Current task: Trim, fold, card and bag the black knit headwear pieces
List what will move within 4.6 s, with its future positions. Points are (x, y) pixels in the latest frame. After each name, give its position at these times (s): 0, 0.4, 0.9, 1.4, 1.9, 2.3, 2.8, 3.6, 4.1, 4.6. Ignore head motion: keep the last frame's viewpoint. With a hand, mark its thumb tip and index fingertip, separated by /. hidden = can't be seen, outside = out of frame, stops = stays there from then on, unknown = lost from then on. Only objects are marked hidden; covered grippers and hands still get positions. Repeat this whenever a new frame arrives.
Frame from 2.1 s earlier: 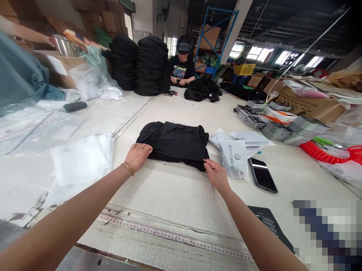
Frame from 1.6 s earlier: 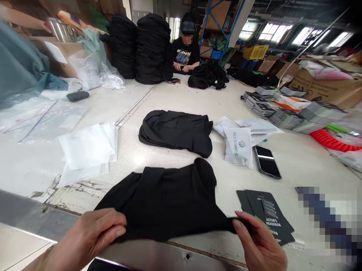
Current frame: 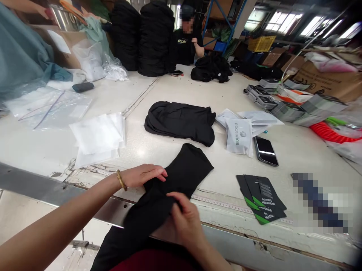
black knit headwear: (170, 184) (184, 175) (186, 185) (187, 180) (170, 201) (182, 195) (181, 197) (179, 199) (178, 197) (176, 201)
black and green headgear card: (265, 194) (265, 194) (265, 194) (265, 194) (265, 194) (265, 194) (265, 194) (269, 193) (183, 199) (177, 200)
left hand: (162, 170)/(168, 176) (166, 181)/(165, 162) (169, 166)/(174, 174) (169, 170)/(162, 159) (172, 193)/(171, 174) (180, 187)/(175, 162) unknown
right hand: (172, 198)/(167, 192) (198, 184)/(199, 180) (197, 191)/(193, 194) (195, 184)/(193, 182) (194, 188)/(182, 183) (182, 192)/(181, 181) (260, 189)/(286, 183) (277, 190)/(284, 189) (192, 194)/(199, 202) (190, 194)/(192, 180)

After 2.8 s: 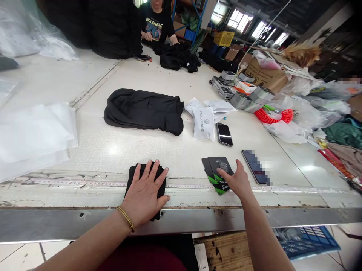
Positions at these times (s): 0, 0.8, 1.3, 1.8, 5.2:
black knit headwear: (147, 189) (146, 192) (144, 190) (141, 195) (145, 168)
black and green headgear card: (222, 171) (226, 170) (148, 192) (137, 195) (143, 170)
right hand: (219, 167)/(237, 159) (231, 166)/(236, 164) (158, 184)/(166, 190) (154, 185)/(160, 171) (149, 166)/(151, 160)

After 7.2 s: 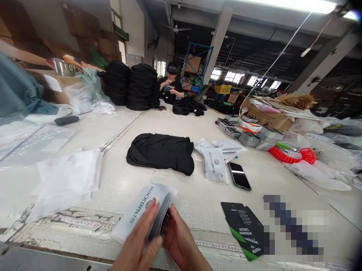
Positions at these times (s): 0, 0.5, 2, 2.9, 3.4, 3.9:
black knit headwear: (161, 153) (161, 153) (161, 153) (162, 150) (150, 225) (144, 260)
frosted ROCKBROS bag: (144, 213) (133, 227) (203, 177) (227, 164) stops
left hand: (157, 235)/(160, 207) (156, 223)/(159, 216) (153, 169)/(154, 162) (143, 156)/(145, 155) (121, 237)/(122, 239) (143, 202)/(140, 206)
right hand: (170, 203)/(155, 203) (167, 199)/(167, 203) (217, 176)/(216, 178) (185, 167)/(182, 163) (201, 237)/(194, 237) (176, 215)/(174, 200)

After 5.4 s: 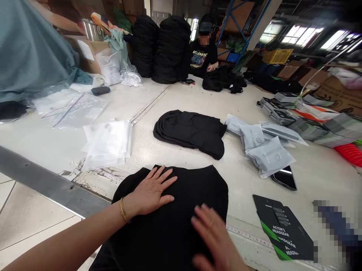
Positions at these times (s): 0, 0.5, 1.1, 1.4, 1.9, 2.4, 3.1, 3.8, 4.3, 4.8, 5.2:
black knit headwear: (173, 215) (175, 211) (175, 197) (173, 195) (175, 203) (201, 203) (201, 210) (206, 215) (184, 234) (190, 227) (199, 218)
left hand: (175, 197)/(179, 177) (126, 255)/(144, 245) (136, 171)/(136, 178) (134, 170)/(131, 180) (159, 168)/(160, 170) (173, 198)/(170, 202) (185, 191)/(195, 192) (185, 190)/(176, 176) (184, 216)/(172, 176) (171, 180)/(171, 159) (202, 239)/(212, 212)

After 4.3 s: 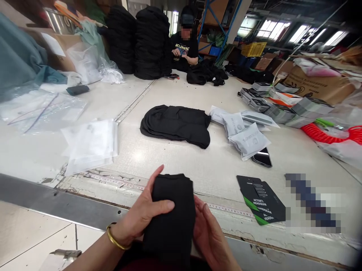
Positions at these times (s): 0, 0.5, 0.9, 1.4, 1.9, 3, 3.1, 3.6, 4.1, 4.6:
black knit headwear: (171, 215) (178, 209) (182, 201) (182, 202) (184, 201) (180, 203) (177, 208) (167, 207) (169, 200) (172, 204)
black and green headgear card: (255, 194) (255, 194) (255, 194) (253, 192) (222, 192) (182, 206) (178, 208) (168, 209) (168, 206) (171, 206)
left hand: (173, 201)/(161, 168) (160, 171)/(159, 152) (193, 221)/(201, 195) (194, 220)/(201, 195) (197, 222)/(195, 184) (180, 200)/(172, 178) (177, 201)/(170, 176) (167, 201)/(163, 169) (115, 133)/(110, 132) (111, 130)/(110, 131)
right hand: (203, 204)/(190, 198) (185, 202)/(184, 191) (250, 192)/(260, 185) (250, 195)/(272, 186) (218, 203)/(237, 180) (186, 203)/(196, 188) (194, 200)/(201, 185) (173, 198)/(173, 187) (172, 197)/(173, 188) (179, 197)/(179, 182)

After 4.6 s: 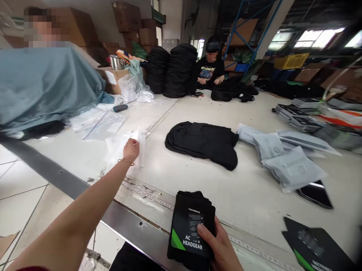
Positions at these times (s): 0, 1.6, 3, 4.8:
black knit headwear: (203, 143) (203, 143) (203, 143) (207, 217)
frosted ROCKBROS bag: (124, 150) (189, 209) (280, 168) (301, 174)
left hand: (140, 142)/(139, 143) (211, 257)/(221, 224) (197, 169)/(196, 160) (167, 215)/(161, 219)
right hand: (201, 222)/(200, 204) (214, 207)/(198, 204) (316, 182)/(302, 182) (288, 243)/(282, 241)

